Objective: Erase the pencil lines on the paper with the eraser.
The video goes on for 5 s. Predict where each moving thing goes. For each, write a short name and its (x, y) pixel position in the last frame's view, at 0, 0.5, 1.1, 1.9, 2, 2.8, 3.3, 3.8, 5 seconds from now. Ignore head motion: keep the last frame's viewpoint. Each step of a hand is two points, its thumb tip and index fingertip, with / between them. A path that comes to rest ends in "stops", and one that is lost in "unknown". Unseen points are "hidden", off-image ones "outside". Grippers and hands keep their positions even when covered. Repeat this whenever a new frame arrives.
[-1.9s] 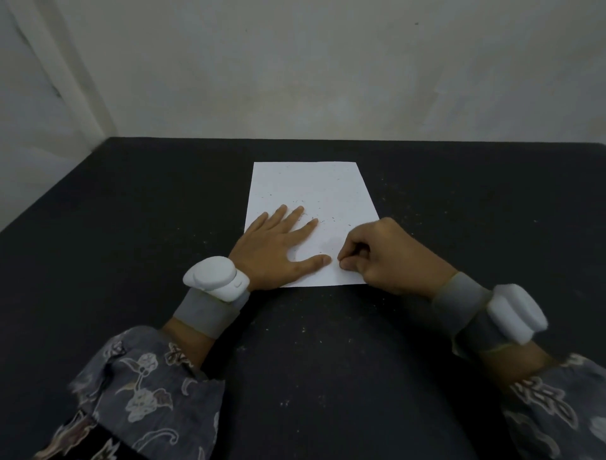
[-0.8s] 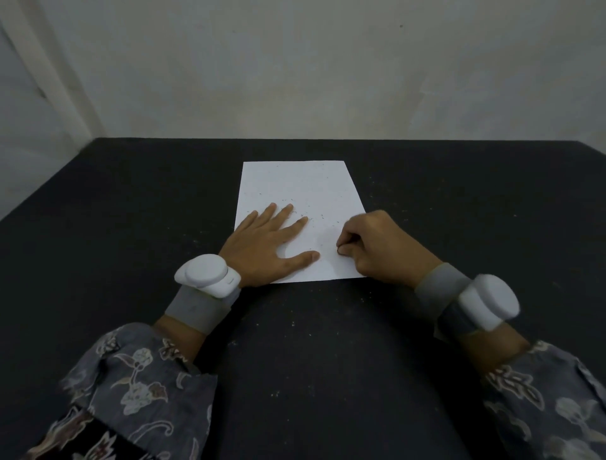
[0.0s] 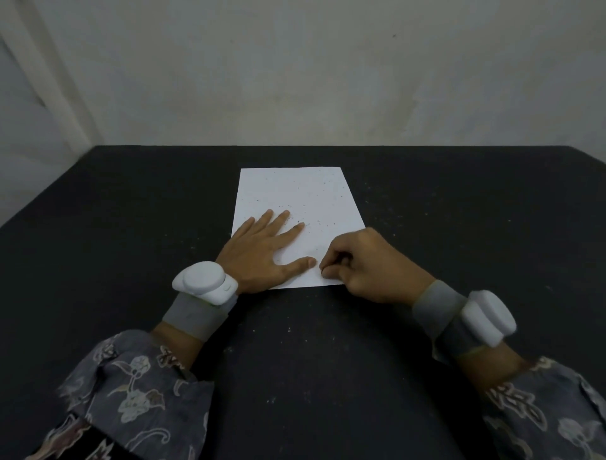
white sheet of paper: (296, 218) (296, 218) (303, 254) (293, 255) stops
small black eraser: (322, 270) (346, 230) (343, 250) (351, 283) (340, 286) (362, 290) (355, 306) (356, 294) (363, 293)
left hand: (313, 262)/(304, 218) (309, 255)/(303, 219) (316, 276)/(310, 244) (307, 265)/(317, 240) (311, 266)/(319, 241) (345, 287)/(352, 255) (345, 294)/(349, 254) stops
right hand: (328, 267)/(325, 269) (348, 229)/(344, 226) (346, 248)/(339, 247) (348, 279)/(335, 292) (338, 281)/(326, 292) (363, 286)/(357, 288) (354, 306)/(347, 302) (353, 295)/(348, 295) (359, 294)/(356, 294)

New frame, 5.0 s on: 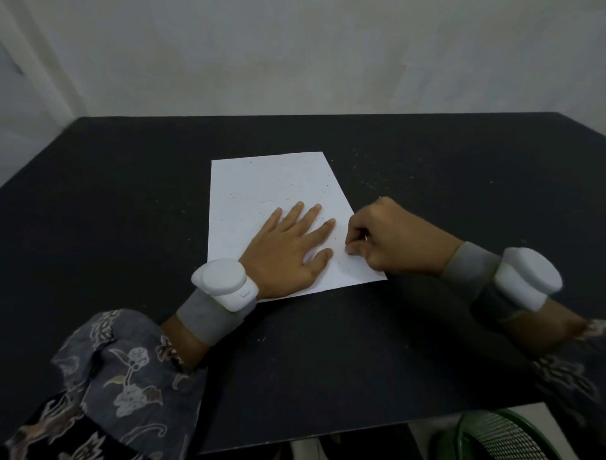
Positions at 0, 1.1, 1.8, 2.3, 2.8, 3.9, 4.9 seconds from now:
small black eraser: (347, 248) (344, 269) (354, 245) (363, 228) (354, 256) (353, 267) (369, 251)
left hand: (329, 250)/(336, 213) (333, 250)/(336, 213) (329, 240)/(336, 212) (344, 257)/(338, 214) (341, 260)/(342, 215) (342, 262)/(341, 216) (345, 265)/(341, 215)
right hand: (344, 249)/(341, 249) (344, 266)/(340, 269) (355, 241)/(348, 249) (364, 226)/(361, 228) (355, 254)/(349, 254) (354, 266)/(352, 268) (370, 252)/(366, 255)

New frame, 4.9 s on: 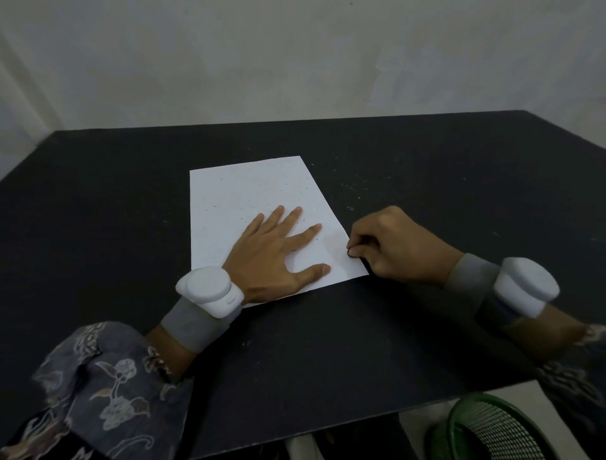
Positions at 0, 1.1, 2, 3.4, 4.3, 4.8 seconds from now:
white sheet of paper: (262, 217) (262, 217) (262, 217) (271, 219) (294, 224) (294, 224)
small black eraser: (349, 250) (364, 244) (351, 266) (323, 248) (321, 277) (319, 281)
left hand: (326, 265)/(322, 217) (326, 265)/(321, 217) (326, 265)/(320, 216) (287, 208)/(292, 209) (280, 227)/(267, 207) (281, 230)/(265, 212)
right hand: (350, 251)/(347, 255) (364, 246)/(361, 250) (354, 266)/(350, 268) (324, 246)/(320, 245) (320, 273)/(313, 273) (317, 276)/(311, 277)

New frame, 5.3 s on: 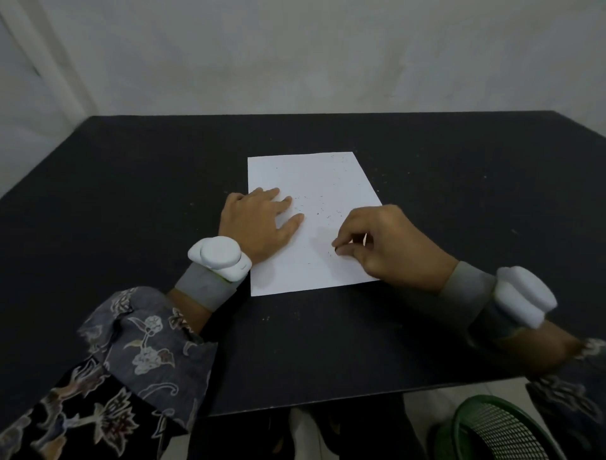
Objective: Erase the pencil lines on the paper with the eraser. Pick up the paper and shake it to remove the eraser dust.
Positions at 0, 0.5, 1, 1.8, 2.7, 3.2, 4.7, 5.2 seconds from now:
white sheet of paper: (315, 212) (315, 212) (315, 212) (299, 204) stops
small black eraser: (337, 249) (353, 225) (342, 236) (338, 219) (376, 234) (377, 244) hidden hidden
left hand: (300, 216)/(287, 200) (299, 213)/(287, 201) (298, 211)/(287, 200) (334, 235)/(335, 210) (343, 255)/(343, 209) (346, 256)/(344, 209) (267, 202)/(250, 195) (258, 202)/(232, 217)
right hand: (339, 251)/(333, 252) (354, 227)/(351, 222) (339, 235)/(334, 228) (338, 224)/(330, 215) (376, 236)/(370, 234) (379, 246)/(371, 243) (339, 210)/(360, 210) (344, 207)/(367, 214)

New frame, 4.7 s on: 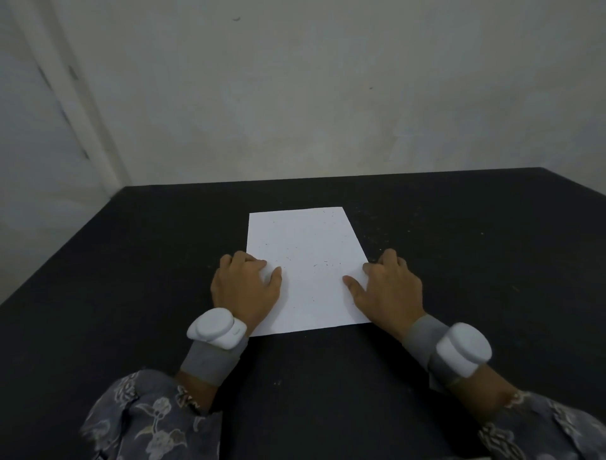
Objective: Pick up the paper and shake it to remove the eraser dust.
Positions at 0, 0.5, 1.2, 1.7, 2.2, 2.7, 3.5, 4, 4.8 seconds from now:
white sheet of paper: (305, 262) (305, 262) (311, 264) (314, 262) (322, 253) (314, 261) (311, 262) (316, 259) (323, 277)
left hand: (278, 265)/(262, 257) (269, 265)/(245, 279) (267, 268)/(252, 261) (269, 267)/(247, 268) (268, 256)/(257, 263) (265, 264)/(263, 259) (261, 257)/(264, 250) (262, 256)/(263, 247) (273, 268)/(266, 263)
right hand: (343, 271)/(363, 269) (348, 269)/(370, 273) (356, 265)/(371, 240) (358, 270)/(370, 237) (368, 265)/(386, 240) (362, 269)/(373, 240) (370, 260)/(356, 247) (368, 261)/(361, 240) (382, 267)/(373, 262)

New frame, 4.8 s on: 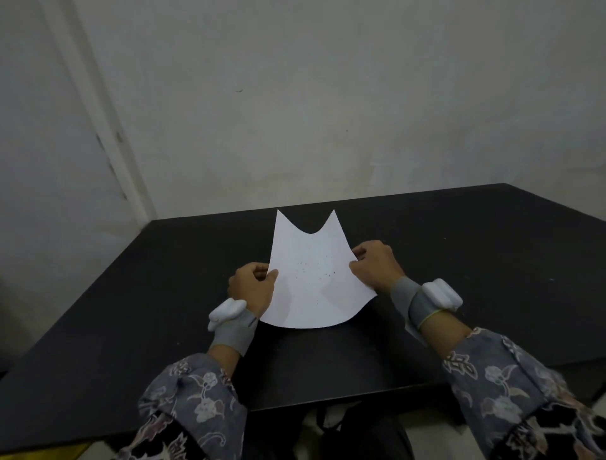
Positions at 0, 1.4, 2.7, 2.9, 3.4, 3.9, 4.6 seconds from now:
white sheet of paper: (312, 276) (315, 269) outside outside outside outside outside
left hand: (273, 270)/(268, 267) (268, 262)/(266, 261) (559, 317)/(553, 301) outside outside outside outside
right hand: (355, 263)/(350, 261) (373, 260)/(363, 259) outside outside outside outside outside

